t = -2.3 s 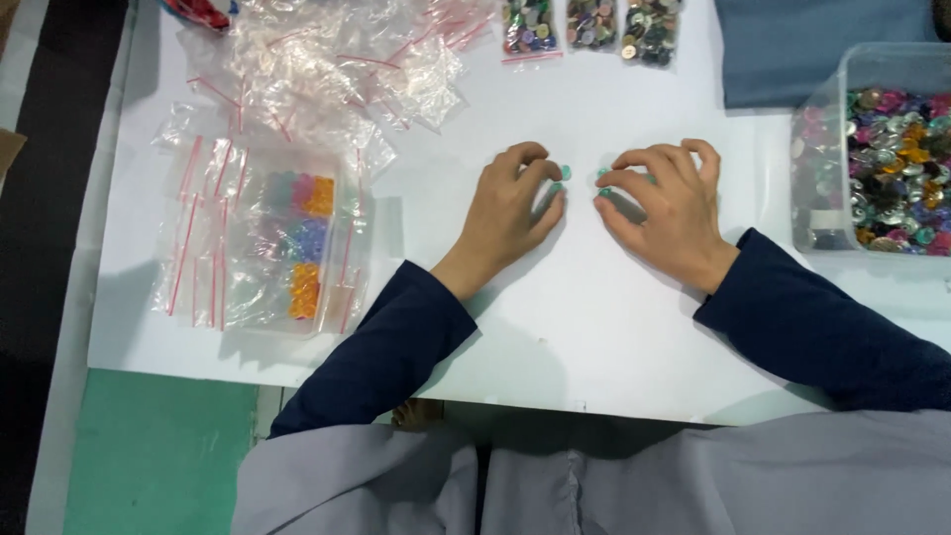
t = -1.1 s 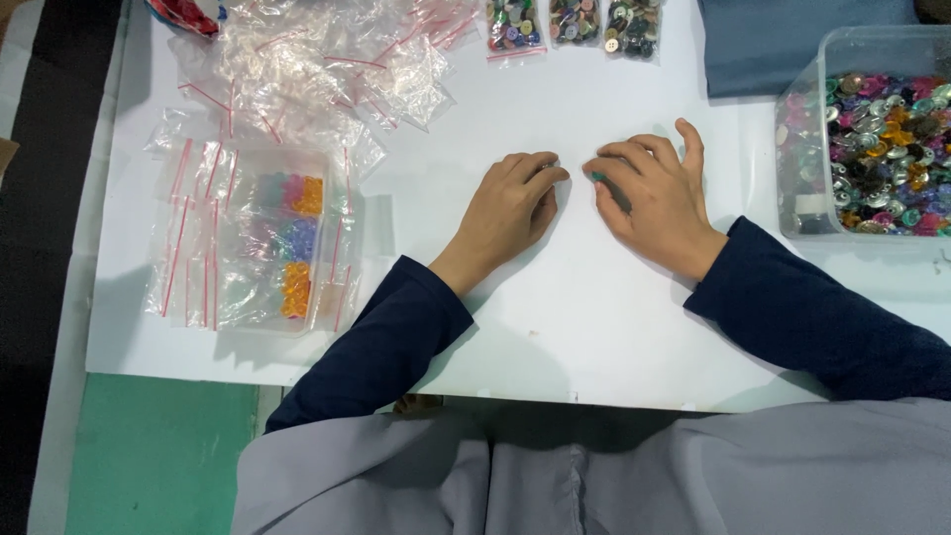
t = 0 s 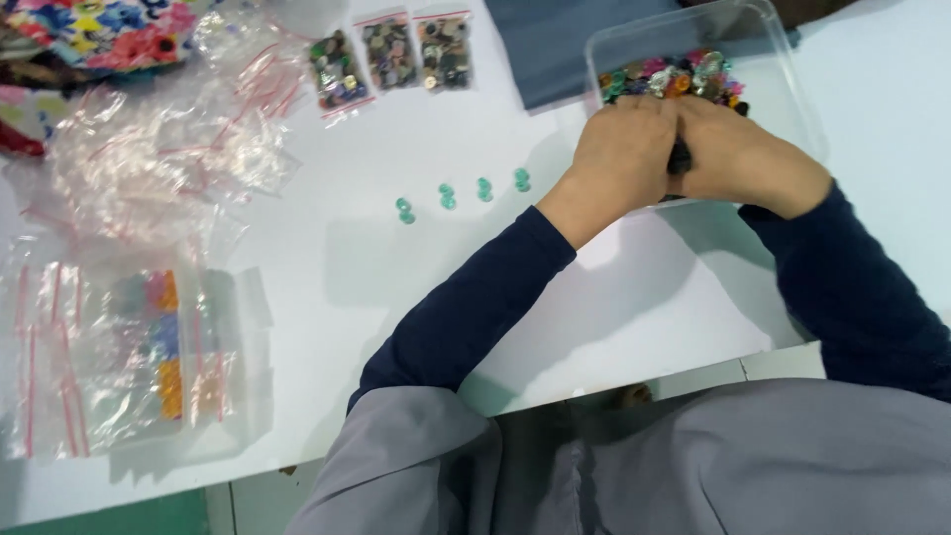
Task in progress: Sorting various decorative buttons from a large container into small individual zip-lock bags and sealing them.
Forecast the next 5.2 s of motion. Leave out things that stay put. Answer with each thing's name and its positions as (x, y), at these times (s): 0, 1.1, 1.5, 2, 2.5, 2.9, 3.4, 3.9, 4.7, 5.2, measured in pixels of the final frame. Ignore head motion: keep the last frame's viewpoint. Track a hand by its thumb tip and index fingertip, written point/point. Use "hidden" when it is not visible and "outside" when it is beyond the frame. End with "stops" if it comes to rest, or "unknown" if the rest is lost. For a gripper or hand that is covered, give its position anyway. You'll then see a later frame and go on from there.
left hand: (665, 160)/(659, 117) (676, 123)/(694, 66) (683, 106)/(703, 65) (676, 113)/(704, 71) (711, 92)/(719, 58) (722, 98)/(708, 78) (697, 88)/(701, 65) (702, 96)/(704, 73) (603, 70)/(606, 98) (409, 202)/(385, 180)
right hand: (663, 190)/(661, 126) (710, 104)/(690, 72) (753, 78)/(705, 40) (744, 102)/(700, 48) (748, 95)/(699, 49) (744, 94)/(705, 52) (748, 97)/(707, 52) (740, 54)/(719, 78) (693, 56)/(692, 96) (435, 179)/(439, 176)

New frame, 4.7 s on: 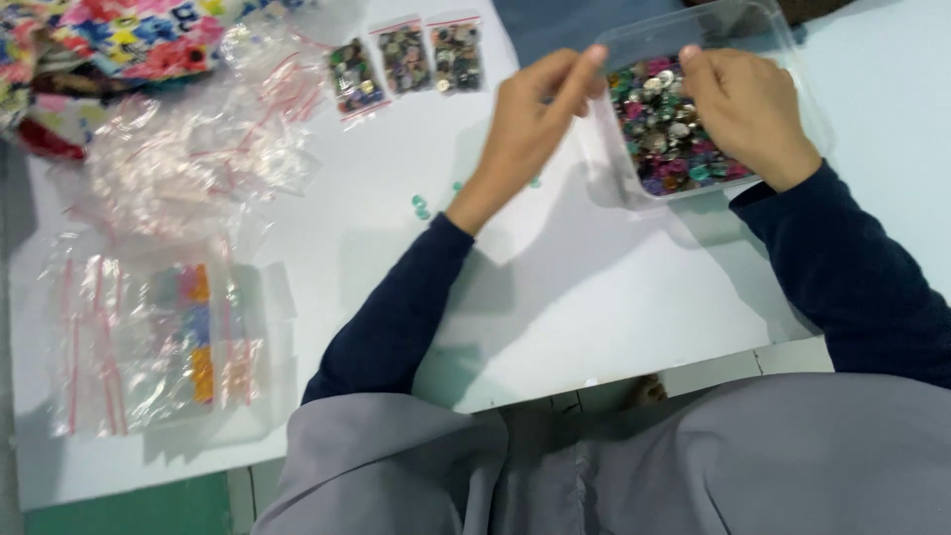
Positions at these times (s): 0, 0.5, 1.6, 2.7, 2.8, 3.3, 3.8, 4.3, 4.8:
small clear zip-lock bag: hidden hidden (319, 177) (377, 183) (386, 184) (431, 206) (431, 217) (437, 229) (435, 228)
left hand: (596, 67)/(601, 96) (407, 202)/(383, 180) (341, 214)/(313, 191) (354, 187)/(349, 182) (352, 183)/(352, 175) (404, 184)/(425, 175) (423, 183)/(429, 195) (445, 204)/(429, 211) (440, 200)/(412, 206)
right hand: (692, 54)/(692, 95) (432, 179)/(437, 176) (339, 190)/(303, 162) (429, 173)/(427, 178) (455, 196)/(454, 196) (426, 172)/(429, 163) (430, 182)/(434, 171) (462, 207)/(457, 191) (461, 207)/(457, 185)

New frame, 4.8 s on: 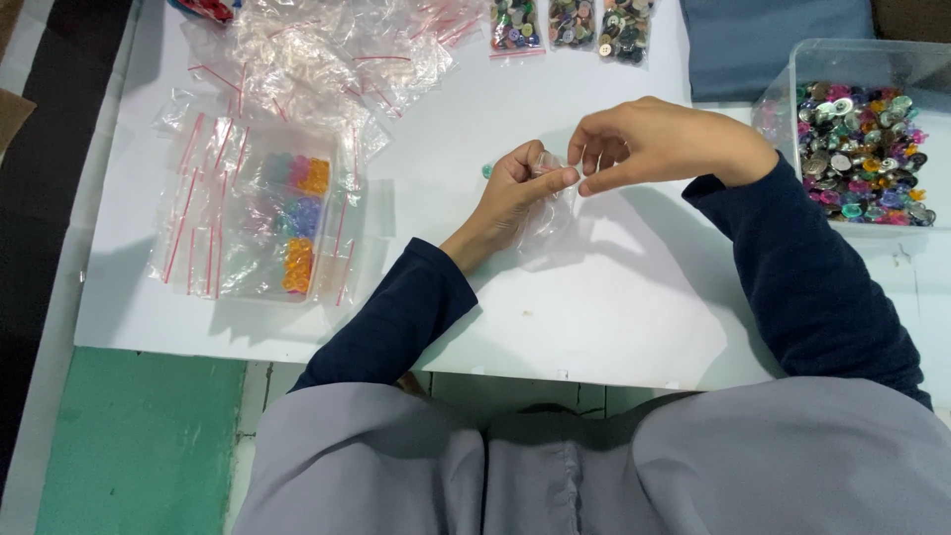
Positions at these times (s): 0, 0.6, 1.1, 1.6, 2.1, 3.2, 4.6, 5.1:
small clear zip-lock bag: (550, 205) (571, 182) (575, 156) (599, 137) (554, 106) (568, 131) (562, 217) (561, 193)
left hand: (568, 178)/(533, 176) (536, 138)/(588, 151) (561, 176)/(601, 161) (590, 196)/(613, 193) (556, 162)/(562, 143) (580, 202)/(583, 159) (569, 170)/(539, 184) (565, 165)/(555, 174)
right hand: (587, 192)/(585, 168) (592, 159)/(594, 150) (589, 132)/(596, 122) (622, 97)/(637, 83) (602, 134)/(614, 83) (600, 138)/(605, 129) (598, 178)/(600, 156) (600, 171)/(595, 162)

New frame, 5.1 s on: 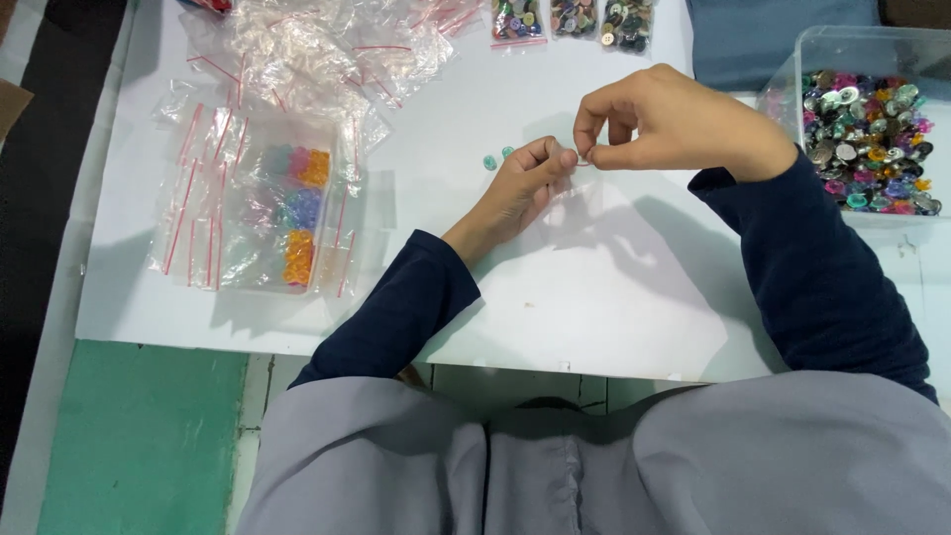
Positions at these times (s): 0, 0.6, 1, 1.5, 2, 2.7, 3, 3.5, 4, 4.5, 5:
small clear zip-lock bag: (563, 186) (558, 180) (538, 167) (539, 172) (547, 182) (565, 232) (557, 170) (563, 181) (564, 251) (556, 208) (554, 195)
pair of teal buttons: hidden hidden hidden hidden hidden (540, 154) (579, 69) hidden hidden hidden hidden
pair of teal buttons: (593, 154) (593, 154) (593, 154) (595, 130) (561, 138) (551, 255) (564, 210) hidden hidden hidden hidden
left hand: (567, 158)/(557, 167) (543, 131)/(590, 145) (515, 113)/(564, 119) (523, 114)/(577, 126) (540, 130)/(575, 143) (568, 200)/(606, 230) (532, 126)/(582, 127) (546, 134)/(591, 137) (565, 239)/(592, 247) (549, 157)/(597, 178) (551, 147)/(591, 160)
right hand: (603, 163)/(598, 154) (604, 147)/(593, 151) (608, 108)/(605, 86) (600, 137)/(591, 115) (570, 133)/(566, 125) (551, 166)/(539, 156) (584, 88)/(577, 71) (569, 108)/(571, 97) (496, 189)/(483, 170) (554, 129)/(549, 123) (599, 160)/(590, 170)

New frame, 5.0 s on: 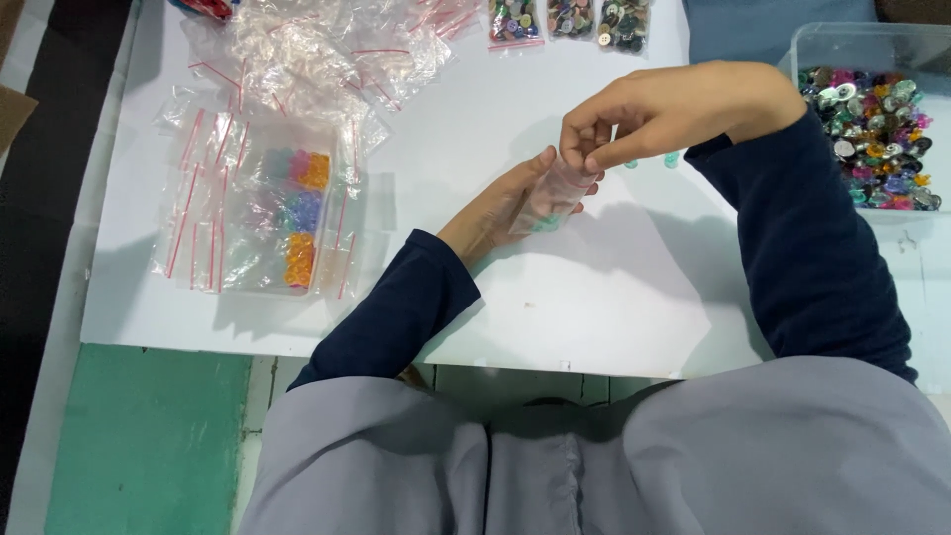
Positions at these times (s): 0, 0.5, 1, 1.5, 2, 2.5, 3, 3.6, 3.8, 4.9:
small clear zip-lock bag: (551, 196) (553, 182) (542, 162) (581, 170) (594, 166) (576, 157) (588, 161) (558, 142) (577, 133) (566, 133)
pair of teal buttons: (632, 162) (632, 162) (624, 152) (638, 82) hidden hidden hidden hidden hidden hidden
pair of teal buttons: (670, 159) (670, 159) (670, 159) (670, 159) (670, 159) (647, 160) (601, 114) hidden hidden hidden
left hand: (547, 149)/(588, 162) (539, 131)/(592, 143) (515, 113)/(568, 113) (576, 125)/(619, 132) (582, 119)/(626, 120) (555, 101)/(605, 101) (572, 112)/(610, 118) (521, 103)/(564, 101) (538, 151)/(547, 131) (554, 164)/(563, 154)
right hand: (594, 161)/(586, 171) (581, 147)/(571, 112) (636, 168)/(624, 142) (624, 99)/(631, 76) (639, 95)/(641, 81) (662, 158)/(654, 161) (608, 113)/(605, 98) (559, 180)/(563, 161) (565, 171)/(572, 157) (585, 172)/(572, 150)

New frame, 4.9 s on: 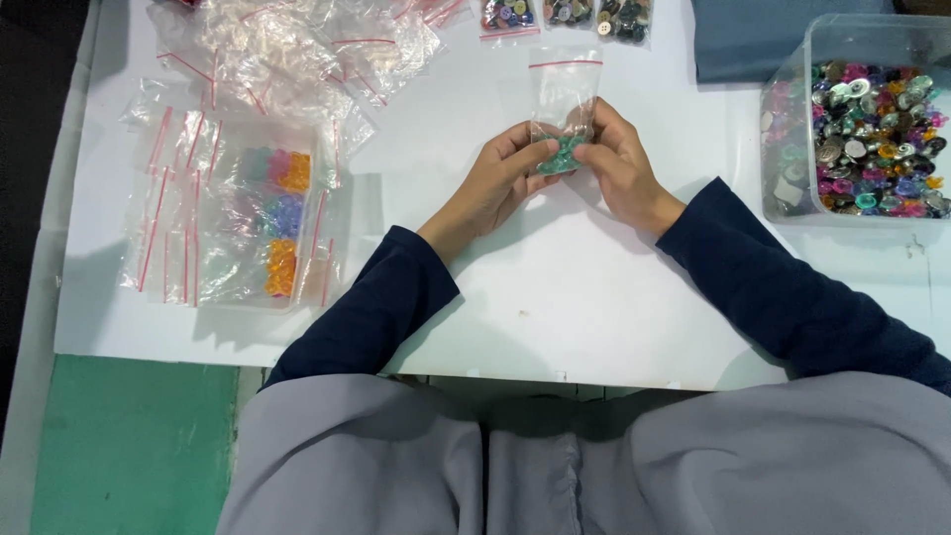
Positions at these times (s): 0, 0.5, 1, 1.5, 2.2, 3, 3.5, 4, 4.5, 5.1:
small clear zip-lock bag: (563, 114) (578, 106) (577, 108) (586, 107) (584, 105) (584, 115) (593, 112) stops
left hand: (551, 148)/(560, 137) (559, 175)/(564, 127) (551, 165)/(559, 130) (548, 161)/(559, 125) (561, 168)/(564, 150) (577, 175)/(577, 163) (570, 165)/(568, 154) (562, 164)/(574, 149) (558, 163)/(568, 141) (556, 161)/(564, 136)
right hand: (583, 156)/(570, 132) (573, 147)/(576, 124) (583, 147)/(573, 129) (583, 158)/(568, 122) (584, 154)/(572, 126) (565, 142)/(558, 149) (578, 128)/(566, 129) (567, 148)/(560, 138) (578, 140)/(575, 133) (581, 145)/(578, 116)

